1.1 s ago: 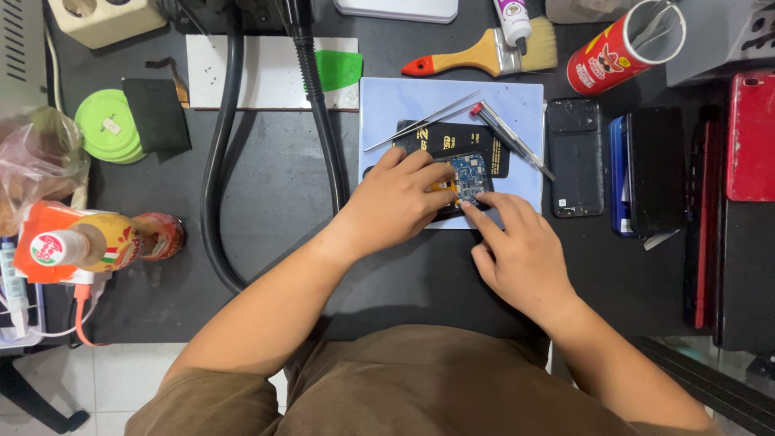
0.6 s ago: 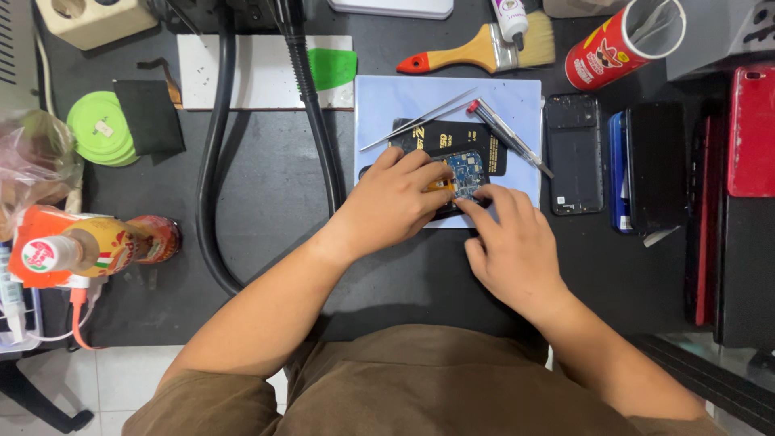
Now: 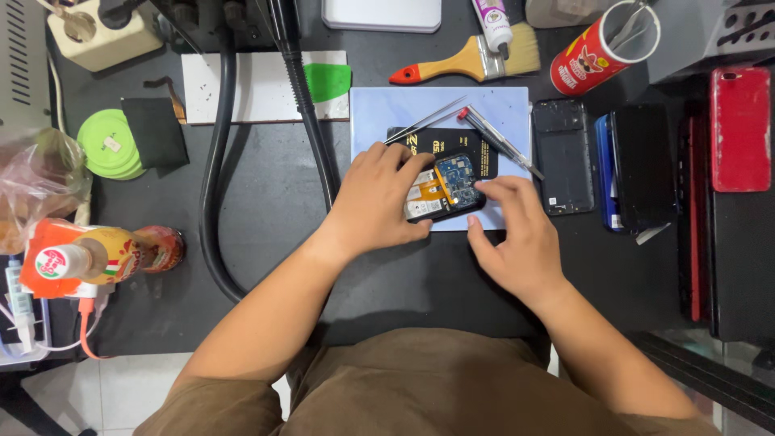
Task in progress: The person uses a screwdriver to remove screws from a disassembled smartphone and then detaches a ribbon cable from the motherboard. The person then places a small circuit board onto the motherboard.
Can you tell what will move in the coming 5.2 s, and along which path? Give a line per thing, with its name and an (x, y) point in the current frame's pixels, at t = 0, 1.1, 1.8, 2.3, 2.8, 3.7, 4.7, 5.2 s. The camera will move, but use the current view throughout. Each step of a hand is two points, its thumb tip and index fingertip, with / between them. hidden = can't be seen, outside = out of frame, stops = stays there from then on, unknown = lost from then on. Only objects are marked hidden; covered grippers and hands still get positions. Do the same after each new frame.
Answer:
left hand: (423, 221)/(427, 157) (418, 164)/(418, 143) (420, 170)/(419, 147) (419, 165)/(421, 140) (419, 165)/(420, 142) (420, 168)/(422, 146) stops
right hand: (473, 219)/(480, 186) (442, 172)/(427, 140) (441, 168)/(429, 144) (441, 164)/(428, 141) (441, 165)/(428, 143) (443, 165)/(428, 146) (451, 169)/(433, 147) (452, 171)/(433, 149)

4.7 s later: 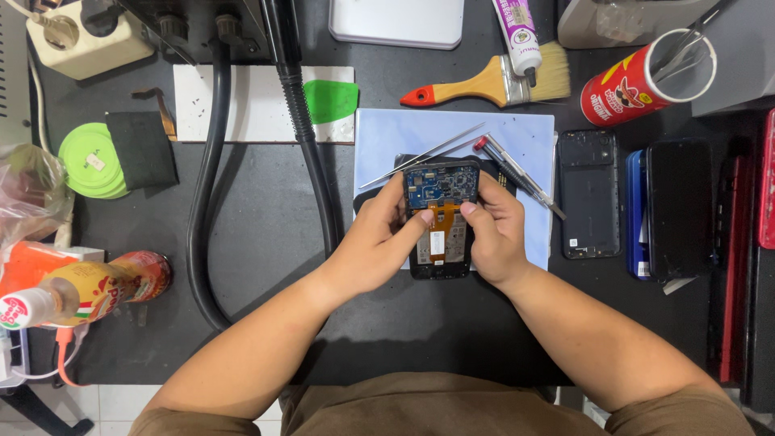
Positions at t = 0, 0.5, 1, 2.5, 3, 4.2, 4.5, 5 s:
disassembled smartphone with blue motherboard and orange ribbon cable: (440, 222) (442, 222) (439, 222) (439, 222) (434, 224) (483, 195) (464, 213) (461, 212)
left hand: (430, 214)/(437, 186) (431, 214)/(440, 188) (431, 210)/(438, 180) (432, 212)/(438, 174) (422, 202)/(430, 175) (438, 258)/(431, 139) (438, 256)/(447, 135) (431, 245)/(452, 153)
right hand: (467, 205)/(449, 178) (468, 206)/(449, 182) (446, 206)/(441, 179) (442, 201)/(437, 181) (447, 212)/(437, 168) (499, 240)/(493, 154) (484, 249)/(460, 173) (481, 247)/(459, 183)

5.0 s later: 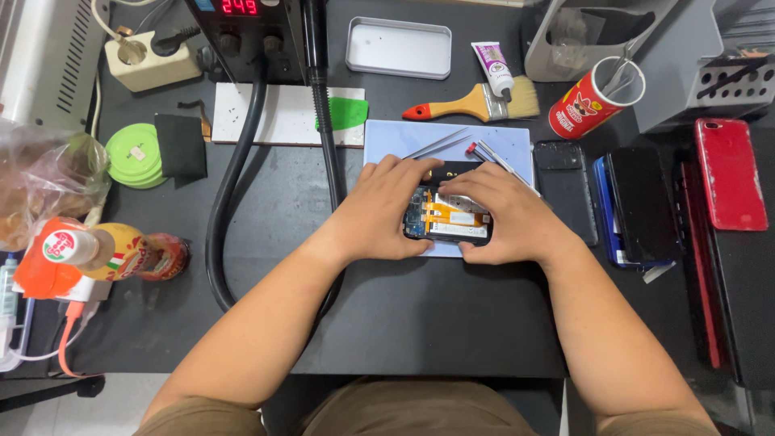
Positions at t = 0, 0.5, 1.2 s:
right hand: (466, 248)/(445, 191) (462, 250)/(445, 197) (449, 239)/(450, 175)

